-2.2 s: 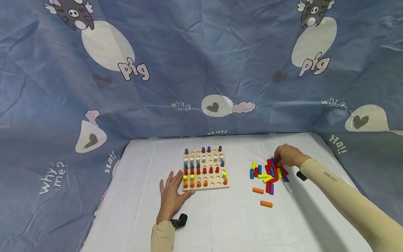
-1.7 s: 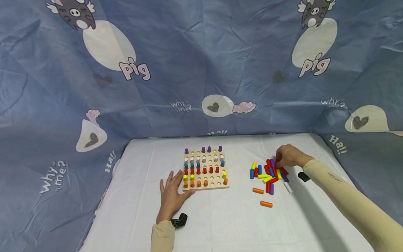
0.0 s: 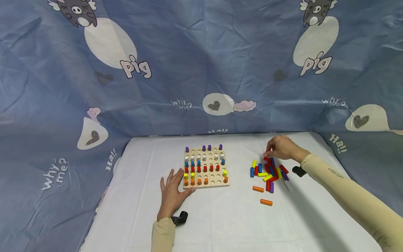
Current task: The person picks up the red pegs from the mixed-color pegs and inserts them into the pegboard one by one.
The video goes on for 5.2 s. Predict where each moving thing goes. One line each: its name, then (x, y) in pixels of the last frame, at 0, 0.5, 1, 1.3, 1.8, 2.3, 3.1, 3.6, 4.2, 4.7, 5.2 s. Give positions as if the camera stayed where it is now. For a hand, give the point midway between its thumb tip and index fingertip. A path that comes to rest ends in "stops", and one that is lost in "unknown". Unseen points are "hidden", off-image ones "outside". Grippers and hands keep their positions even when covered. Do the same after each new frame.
red peg: (266, 155) (260, 157) (244, 158) (235, 158) (227, 162) (226, 166) stops
right hand: (262, 155) (257, 154) (241, 156) (231, 159) (223, 163) (222, 167) (222, 167) (219, 168) (219, 167) (227, 163) (260, 153)

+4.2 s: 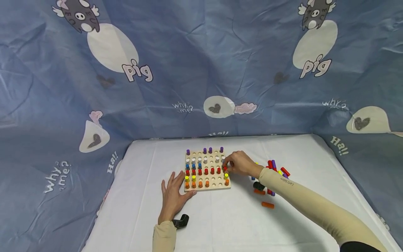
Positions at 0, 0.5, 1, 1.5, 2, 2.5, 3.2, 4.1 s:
red peg: (270, 164) (270, 164) (270, 164) (270, 164) (269, 162) (269, 162) (268, 156) (247, 148)
right hand: (220, 170) (228, 165) (261, 155) (265, 163) (262, 164) (262, 165) (261, 160) (243, 147)

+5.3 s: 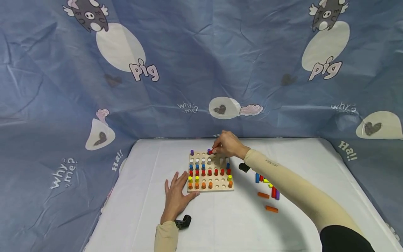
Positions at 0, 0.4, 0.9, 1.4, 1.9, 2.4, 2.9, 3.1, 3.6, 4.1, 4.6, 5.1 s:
red peg: (215, 150) (207, 152) (199, 152) (196, 155) (193, 155) stops
right hand: (209, 150) (202, 150) (194, 151) (191, 153) (188, 154) (186, 157) (186, 157) (185, 156) (201, 152) (230, 147) (263, 154) (284, 168)

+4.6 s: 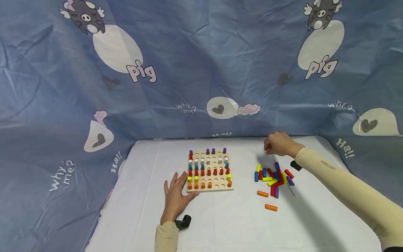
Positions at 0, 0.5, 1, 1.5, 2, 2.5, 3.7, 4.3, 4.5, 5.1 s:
red peg: (289, 174) (289, 174) (289, 174) (289, 175) (290, 172) (276, 157) (236, 139) (218, 142) (215, 140) (208, 142)
right hand: (261, 153) (282, 166) (283, 172) (280, 173) (280, 169) (273, 159) (233, 139) (215, 142) (212, 141) (203, 144)

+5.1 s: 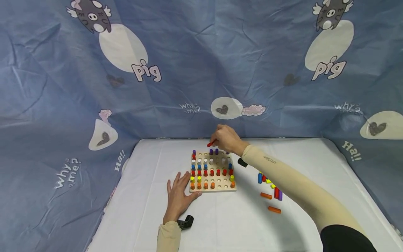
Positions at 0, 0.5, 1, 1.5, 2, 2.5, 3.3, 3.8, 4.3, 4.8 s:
red peg: (212, 143) (206, 149) (202, 152) (201, 155) stops
right hand: (207, 144) (202, 148) (198, 151) (197, 154) (197, 155) (197, 154) (196, 154) (195, 156) (194, 156) (197, 153)

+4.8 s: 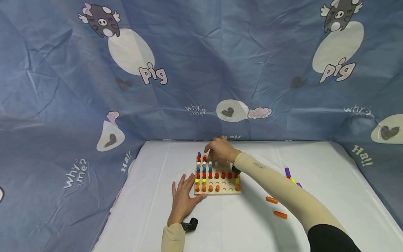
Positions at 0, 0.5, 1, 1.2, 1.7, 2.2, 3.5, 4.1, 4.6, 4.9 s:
red peg: (280, 177) (280, 177) (280, 177) (280, 177) (280, 177) (280, 176) (280, 175) (278, 170) (274, 166) (271, 163)
right hand: (203, 155) (225, 151) (256, 156) (267, 162) (275, 176) (273, 178) (274, 178) (272, 173) (267, 165) (264, 161)

